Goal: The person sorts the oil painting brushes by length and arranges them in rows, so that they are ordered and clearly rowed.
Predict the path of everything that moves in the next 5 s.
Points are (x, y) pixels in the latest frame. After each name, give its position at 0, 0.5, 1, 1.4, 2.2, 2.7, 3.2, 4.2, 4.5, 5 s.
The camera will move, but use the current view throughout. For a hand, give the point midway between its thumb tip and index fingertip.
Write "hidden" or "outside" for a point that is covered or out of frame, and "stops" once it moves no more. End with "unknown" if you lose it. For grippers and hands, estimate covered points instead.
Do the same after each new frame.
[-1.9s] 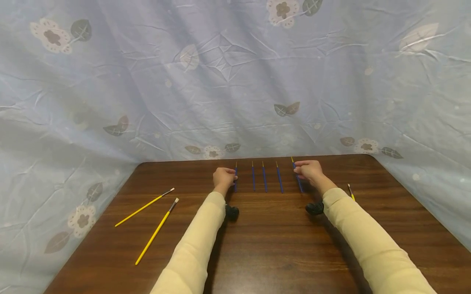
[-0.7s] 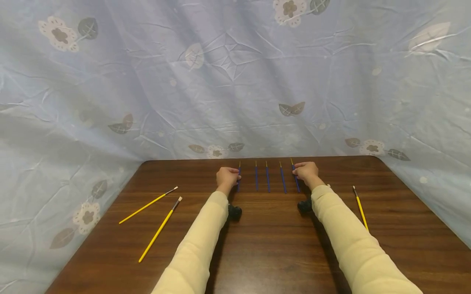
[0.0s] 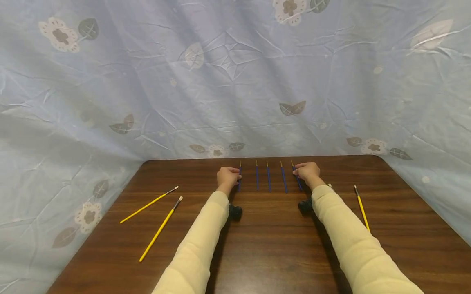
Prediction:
left hand: (240, 173) (240, 174) (240, 174) (240, 174) (241, 171) (243, 172) (228, 180) (190, 199) (178, 203) (171, 210)
right hand: (294, 170) (293, 171) (293, 170) (294, 170) (294, 166) (299, 161) (310, 165) (333, 186) (334, 192) (334, 197)

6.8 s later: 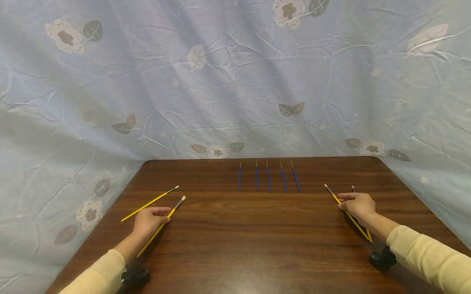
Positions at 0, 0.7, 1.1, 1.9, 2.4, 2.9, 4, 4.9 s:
long yellow paintbrush: (161, 227) (170, 223) (184, 221) (226, 225) (242, 227) (254, 231) (256, 234) (257, 235)
long yellow paintbrush: (347, 212) (344, 208) (333, 209) (306, 220) (292, 227) (282, 230) (278, 232) (277, 232)
left hand: (170, 215) (176, 209) (190, 207) (230, 210) (245, 211) (256, 215) (259, 218) (259, 219)
right hand: (337, 202) (337, 196) (325, 197) (299, 206) (286, 213) (277, 216) stops

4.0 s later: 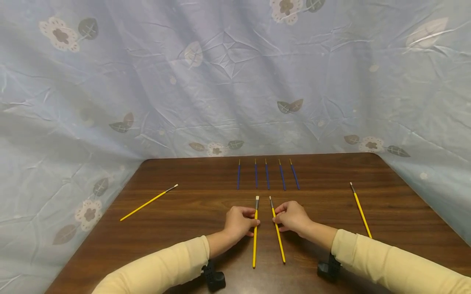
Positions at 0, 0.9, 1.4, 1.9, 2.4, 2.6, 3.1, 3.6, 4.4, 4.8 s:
left hand: (258, 216) (258, 217) (258, 216) (248, 210) (216, 199) (201, 195) (169, 187) (152, 190) (149, 196) (151, 196)
right hand: (273, 217) (274, 217) (273, 216) (280, 212) (294, 204) (302, 201) (328, 192) (358, 191) (363, 201) (360, 200)

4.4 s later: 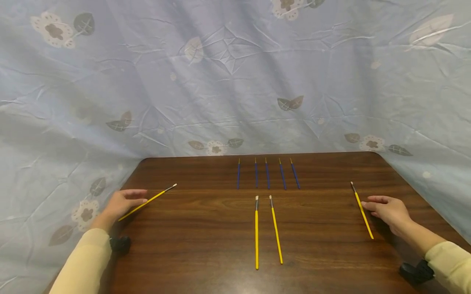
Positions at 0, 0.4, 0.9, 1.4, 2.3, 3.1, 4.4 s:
long yellow paintbrush: (148, 202) (148, 202) (155, 203) (151, 204) (153, 207) (155, 205) (210, 208)
long yellow paintbrush: (362, 210) (362, 210) (368, 211) (369, 212) (374, 214) (372, 208) (324, 211)
left hand: (147, 195) (149, 196) (150, 198) (151, 200) (150, 201) (152, 198) (207, 204)
right hand: (364, 200) (361, 200) (358, 202) (359, 204) (362, 205) (362, 201) (319, 207)

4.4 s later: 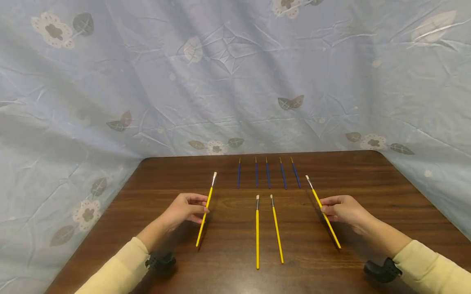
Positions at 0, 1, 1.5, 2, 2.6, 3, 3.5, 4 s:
long yellow paintbrush: (207, 209) (232, 224) (234, 225) (234, 227) stops
long yellow paintbrush: (323, 212) (305, 223) (303, 225) (302, 226) stops
left hand: (207, 204) (233, 216) (235, 218) (236, 219) stops
right hand: (320, 206) (302, 217) (299, 219) (298, 220) stops

